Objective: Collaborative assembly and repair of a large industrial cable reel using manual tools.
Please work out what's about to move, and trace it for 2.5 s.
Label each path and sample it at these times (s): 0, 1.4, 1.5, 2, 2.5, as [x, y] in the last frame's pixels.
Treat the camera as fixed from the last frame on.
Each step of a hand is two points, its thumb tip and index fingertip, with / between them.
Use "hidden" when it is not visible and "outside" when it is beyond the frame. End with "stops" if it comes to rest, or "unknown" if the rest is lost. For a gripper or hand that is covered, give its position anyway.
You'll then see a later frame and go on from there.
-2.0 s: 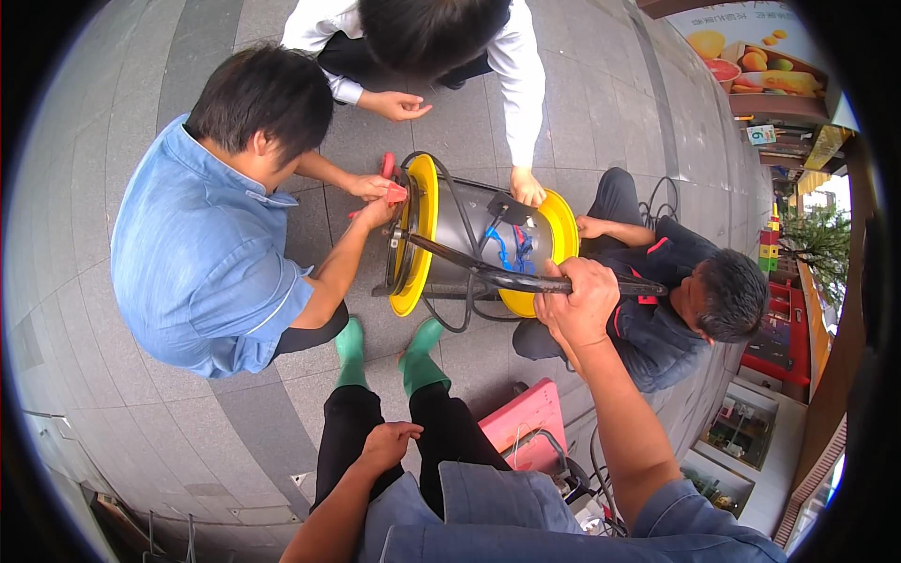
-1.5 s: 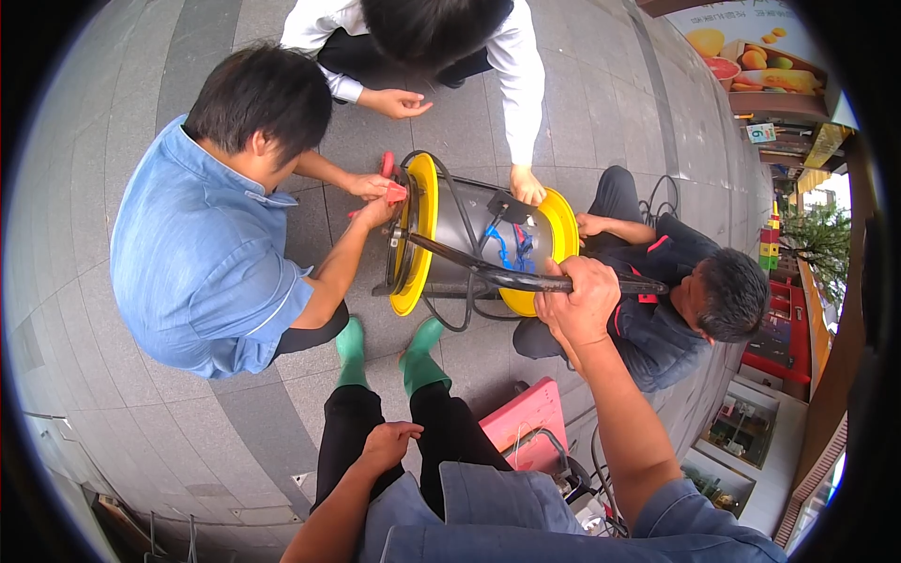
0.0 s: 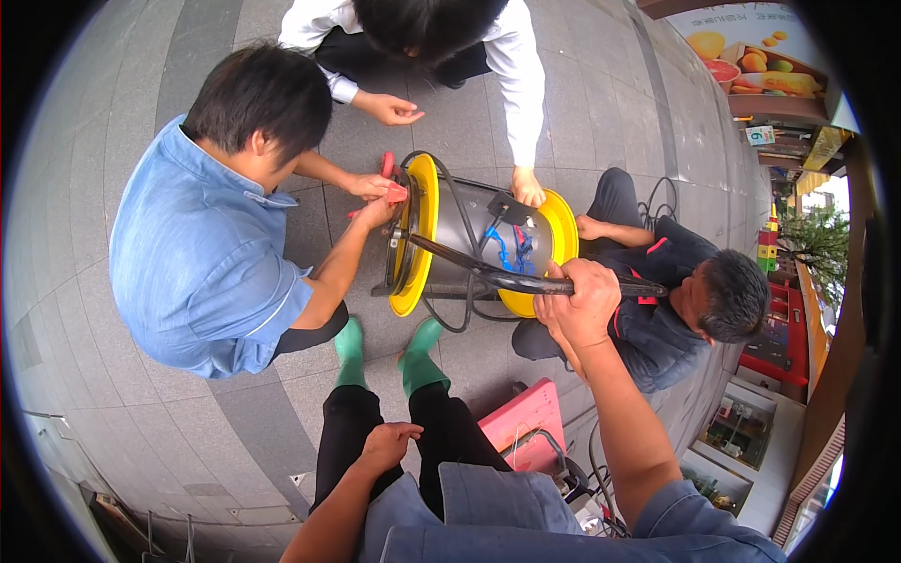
yellow cable reel with black handle: [483, 242] [548, 288] [541, 290] [519, 281] [517, 281]
left hand: [401, 434]/[415, 431] [528, 269]/[528, 243] [524, 267]/[526, 239] [524, 265]/[530, 242] [517, 274]/[523, 249]
right hand: [546, 269]/[562, 281] [506, 454]/[498, 448] [501, 457]/[489, 452] [494, 458]/[485, 454] [500, 450]/[493, 455]

